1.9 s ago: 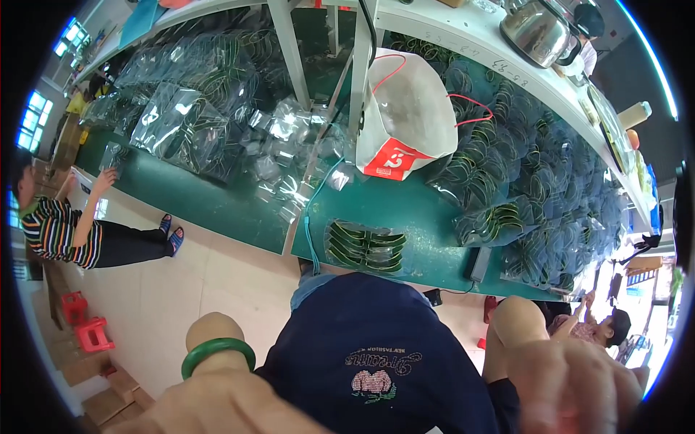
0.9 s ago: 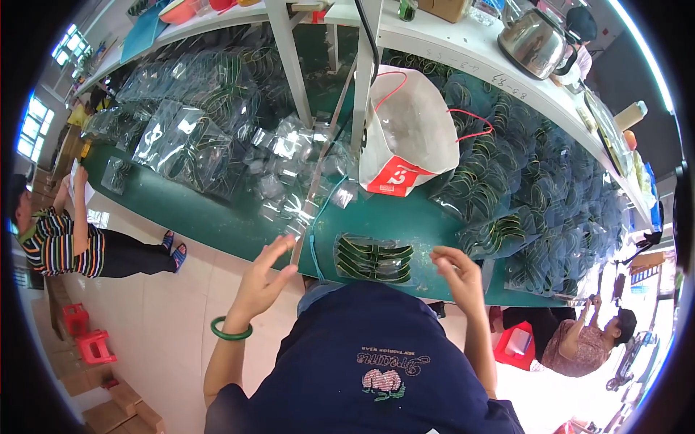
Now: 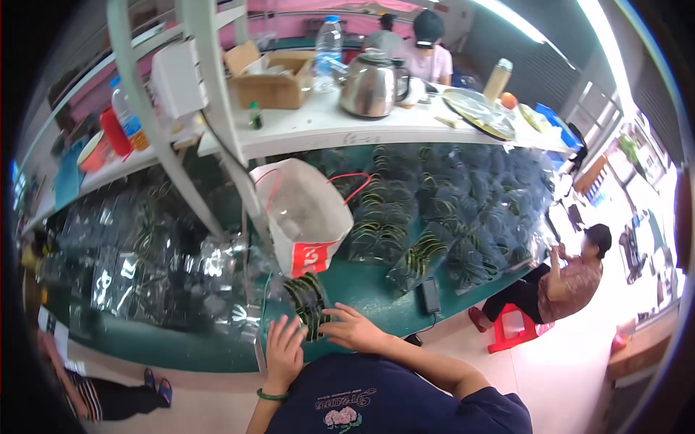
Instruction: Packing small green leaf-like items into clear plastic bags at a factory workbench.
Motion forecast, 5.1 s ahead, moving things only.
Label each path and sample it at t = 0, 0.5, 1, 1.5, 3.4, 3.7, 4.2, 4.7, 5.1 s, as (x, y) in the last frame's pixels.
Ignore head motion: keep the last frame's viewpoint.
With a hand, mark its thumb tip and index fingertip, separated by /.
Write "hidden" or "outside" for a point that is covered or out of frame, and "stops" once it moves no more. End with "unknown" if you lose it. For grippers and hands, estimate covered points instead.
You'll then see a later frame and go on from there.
clear bag of green leaves: (306, 303) (313, 294) (311, 294) (311, 291) (310, 293) (312, 292) (317, 305) (316, 309) (318, 311)
left hand: (301, 340)/(299, 327) (313, 329)/(312, 322) (317, 332)/(314, 322) (317, 331)/(316, 317) (324, 331)/(321, 324) (305, 321)/(302, 305) (314, 323)/(311, 318) (300, 336)/(299, 327) (301, 339)/(302, 332)
right hand: (330, 341)/(322, 330) (338, 322)/(331, 315) (336, 322)/(328, 313) (336, 324)/(323, 304) (340, 322)/(332, 314) (321, 338)/(314, 312) (346, 308)/(335, 303) (322, 315)/(307, 306) (321, 314)/(307, 304)

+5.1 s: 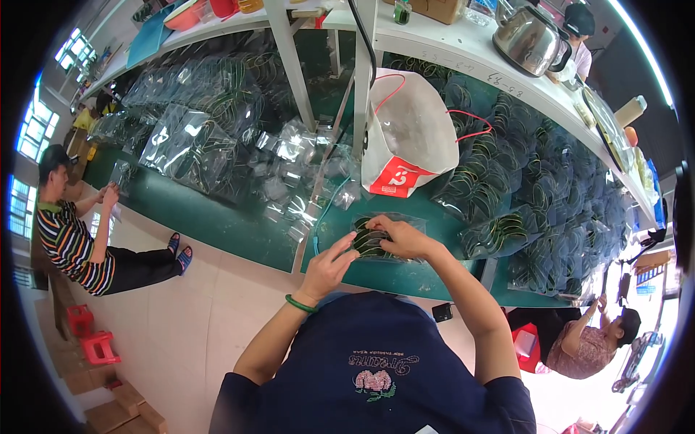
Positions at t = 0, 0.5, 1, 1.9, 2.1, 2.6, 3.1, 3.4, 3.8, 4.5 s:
clear bag of green leaves: (382, 239) (385, 240) (387, 241) (408, 239) (409, 239) (409, 240) (412, 241) (411, 241) (408, 235) (389, 235)
left hand: (350, 261)/(356, 254) (351, 262)/(357, 255) (345, 259)/(357, 249) (374, 259)/(377, 255) (376, 255)/(382, 253) (374, 261)/(380, 256) (372, 262)/(375, 258) (369, 259)/(374, 256) (372, 267)/(375, 265) (373, 260)/(367, 236)
right hand: (382, 243)/(373, 226) (383, 241)/(371, 228) (374, 250)/(377, 244) (396, 275)/(397, 270) (398, 273)/(399, 269) (390, 281)/(393, 269) (394, 286)/(391, 276) (395, 285)/(394, 272) (403, 277)/(399, 268) (400, 277)/(413, 256)

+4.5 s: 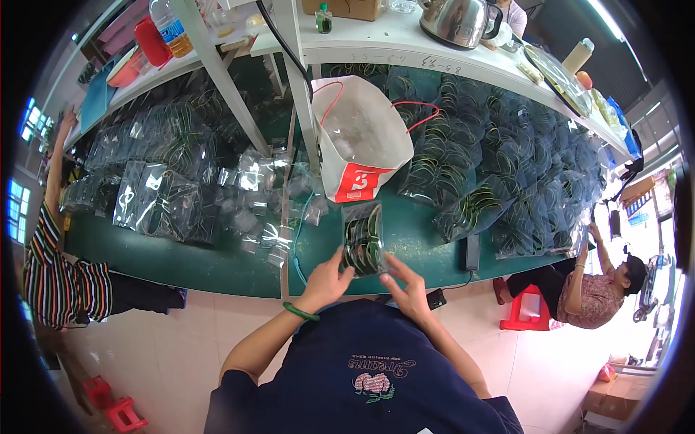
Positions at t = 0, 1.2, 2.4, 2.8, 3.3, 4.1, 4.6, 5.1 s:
clear bag of green leaves: (363, 240) (354, 251) (356, 249) (353, 248) (349, 248) (354, 241) (353, 234) (349, 232)
small black device with cable: (435, 298) (435, 298) (435, 298) (435, 298) (435, 298) (436, 312) (458, 276) (468, 241)
left hand: (354, 267)/(343, 246) (352, 278)/(360, 262) (354, 280)/(361, 262) (343, 279)/(353, 261) (339, 276)/(347, 258) (340, 268)/(345, 250) (347, 267)/(351, 248) (346, 265)/(350, 246)
right hand: (384, 277)/(392, 254) (382, 262)/(379, 247) (378, 277)/(367, 257) (395, 274)/(391, 250) (432, 312)/(451, 307) (427, 320)/(434, 314) (456, 281)/(457, 273) (471, 248)/(472, 248)

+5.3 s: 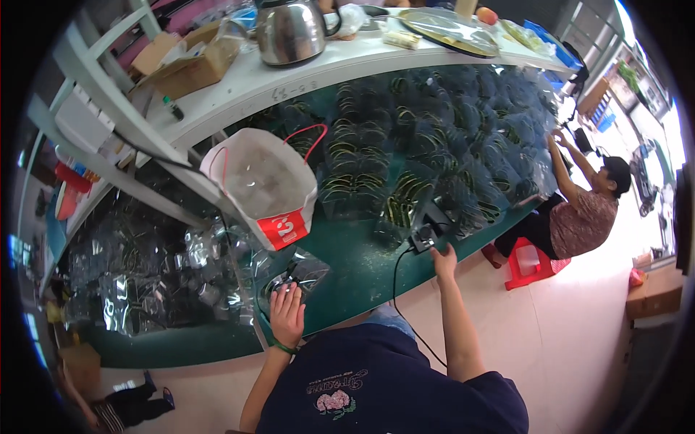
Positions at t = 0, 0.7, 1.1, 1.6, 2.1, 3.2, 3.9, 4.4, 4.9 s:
clear bag of green leaves: (294, 277) (302, 281) (314, 275) (314, 282) (313, 283) (307, 287) (315, 294) stops
left hand: (300, 305)/(296, 289) (301, 320)/(285, 304) (290, 286)/(288, 273) (304, 288)/(298, 283) (315, 301)/(317, 282) (310, 309)/(307, 291) (324, 311)/(305, 278) (326, 312)/(317, 285) (328, 311)/(320, 285)
right hand: (434, 250)/(445, 244) (314, 278)/(307, 262) (346, 300)/(344, 272) (345, 291)/(339, 275) (337, 303)/(325, 289) (335, 303)/(326, 283) (329, 297)/(326, 292) stops

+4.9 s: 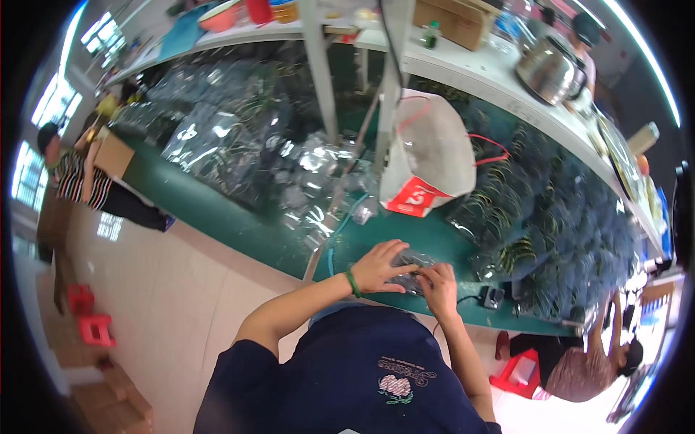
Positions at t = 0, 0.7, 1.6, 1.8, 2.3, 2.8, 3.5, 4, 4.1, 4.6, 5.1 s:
clear bag of green leaves: (410, 272) (388, 262) (216, 210) stops
clear bag of green leaves: (513, 257) (513, 257) (513, 257) (512, 256) (456, 285) (437, 248) (438, 243) stops
small clear plastic packet: hidden hidden hidden hidden (353, 207) (353, 213) (330, 184) (409, 264) (408, 267) (413, 279) (429, 271)
left hand: (404, 291)/(416, 266) (374, 286)/(382, 252) (212, 219)/(188, 211) (244, 227)/(220, 219) (355, 220)/(352, 205) (361, 229)/(356, 221) (331, 192)/(329, 188) (394, 270)/(391, 263) (395, 275)/(391, 269) (405, 279)/(405, 264) (416, 272)/(420, 265)
right hand: (417, 281)/(419, 272) (461, 268)/(460, 262) (496, 272)/(510, 265) (498, 270)/(504, 266) (449, 324)/(449, 322) (448, 293)/(445, 286) (459, 275)/(462, 261) (420, 276)/(422, 264) (419, 282)/(422, 270) (421, 291)/(428, 281) (438, 287)/(442, 277)

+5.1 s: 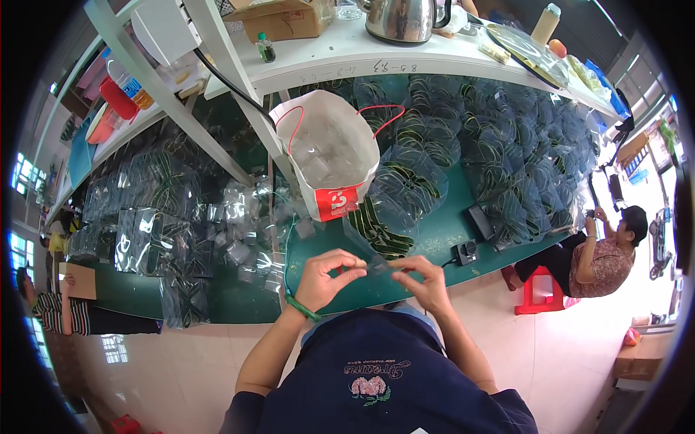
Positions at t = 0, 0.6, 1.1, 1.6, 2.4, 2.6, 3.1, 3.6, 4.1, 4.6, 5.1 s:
small clear plastic packet: (377, 266) (391, 230) (388, 234) (391, 242) (390, 233) (390, 237) (389, 239) (390, 230) hidden hidden hidden
left hand: (363, 275)/(363, 266) (374, 237)/(374, 232) (371, 243)/(372, 238) (373, 251)/(375, 246) (378, 240)/(376, 235) (379, 242)/(377, 235) (375, 250)/(375, 244) (376, 234)/(377, 228) (375, 234)/(377, 227) (375, 234)/(376, 229) (376, 238)/(377, 234)
right hand: (395, 275)/(395, 264) (408, 244)/(410, 242) (409, 240)/(412, 232) (410, 239)/(412, 237) (409, 238)/(409, 235) (408, 238)/(408, 234) (403, 241)/(405, 229) (402, 241)/(404, 229) (402, 236)/(408, 233) stops

